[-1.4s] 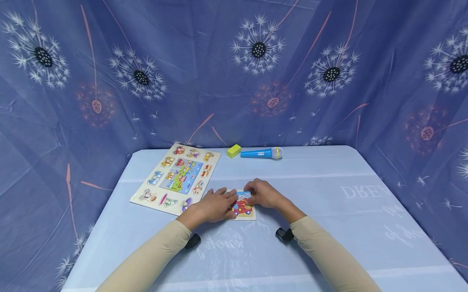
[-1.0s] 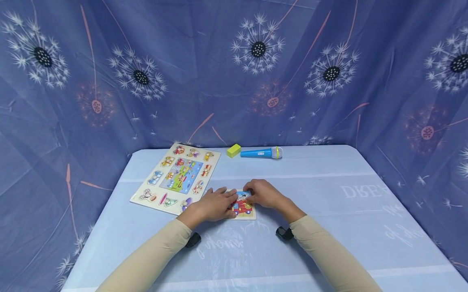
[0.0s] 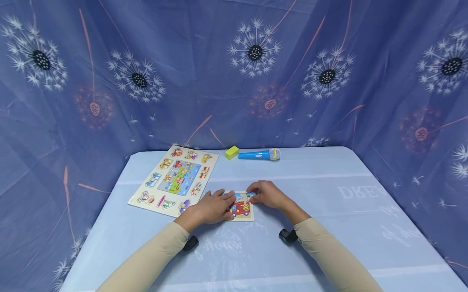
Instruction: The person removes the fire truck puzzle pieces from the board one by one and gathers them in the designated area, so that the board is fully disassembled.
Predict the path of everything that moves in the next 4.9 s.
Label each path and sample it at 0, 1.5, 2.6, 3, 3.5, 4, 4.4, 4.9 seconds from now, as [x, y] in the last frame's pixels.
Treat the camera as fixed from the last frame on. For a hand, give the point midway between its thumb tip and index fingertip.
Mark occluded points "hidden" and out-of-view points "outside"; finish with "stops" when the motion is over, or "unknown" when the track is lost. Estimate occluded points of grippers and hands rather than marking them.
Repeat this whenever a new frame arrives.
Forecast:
blue puzzle piece with ladder tip: [251, 195] [301, 189] stops
right hand: [249, 198] [303, 189] [269, 187] [255, 198] [245, 207] stops

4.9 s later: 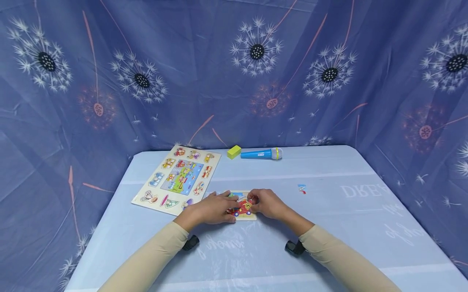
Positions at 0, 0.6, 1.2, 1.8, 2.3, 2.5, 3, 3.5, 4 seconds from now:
red puzzle piece with yellow hose reel: [249, 205] [252, 204] [290, 200] [308, 199] stops
right hand: [249, 208] [254, 206] [293, 203] [312, 202] [312, 202] [312, 201] [296, 193] [266, 200] [247, 211]

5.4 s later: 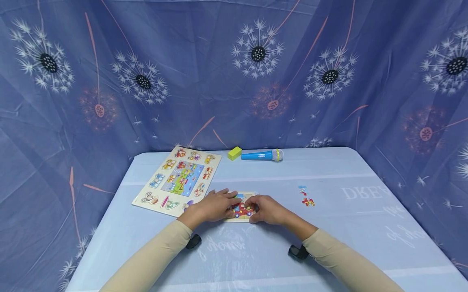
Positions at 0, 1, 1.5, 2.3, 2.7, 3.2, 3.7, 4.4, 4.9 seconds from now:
red and yellow corner puzzle piece with wheel: [249, 214] [256, 212] [290, 210] [314, 218] stops
right hand: [247, 217] [255, 216] [291, 212] [316, 222] [316, 221] [293, 195] [253, 194] [240, 201] [239, 202]

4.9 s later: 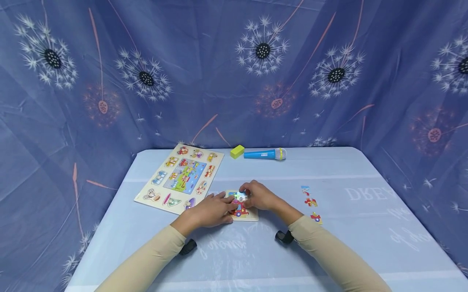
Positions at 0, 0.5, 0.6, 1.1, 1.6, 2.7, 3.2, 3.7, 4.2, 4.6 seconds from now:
blue and green puzzle piece: [241, 196] [241, 196] [241, 196] [241, 196] [246, 195] [293, 190] stops
right hand: [241, 201] [241, 200] [241, 200] [241, 199] [246, 198] [294, 191] [291, 189] [270, 191] [244, 208] [241, 208]

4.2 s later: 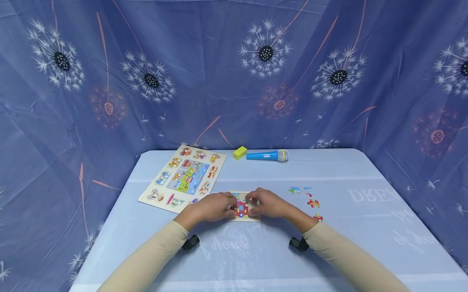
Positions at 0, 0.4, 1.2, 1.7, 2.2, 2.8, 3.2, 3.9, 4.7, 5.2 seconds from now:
red puzzle piece with blue window: [243, 207] [242, 207] [243, 205] [242, 206] [243, 205] [258, 202] [294, 200] [301, 203] stops
right hand: [247, 208] [244, 208] [245, 208] [244, 207] [245, 205] [259, 202] [294, 200] [300, 203] [257, 201] [239, 215]

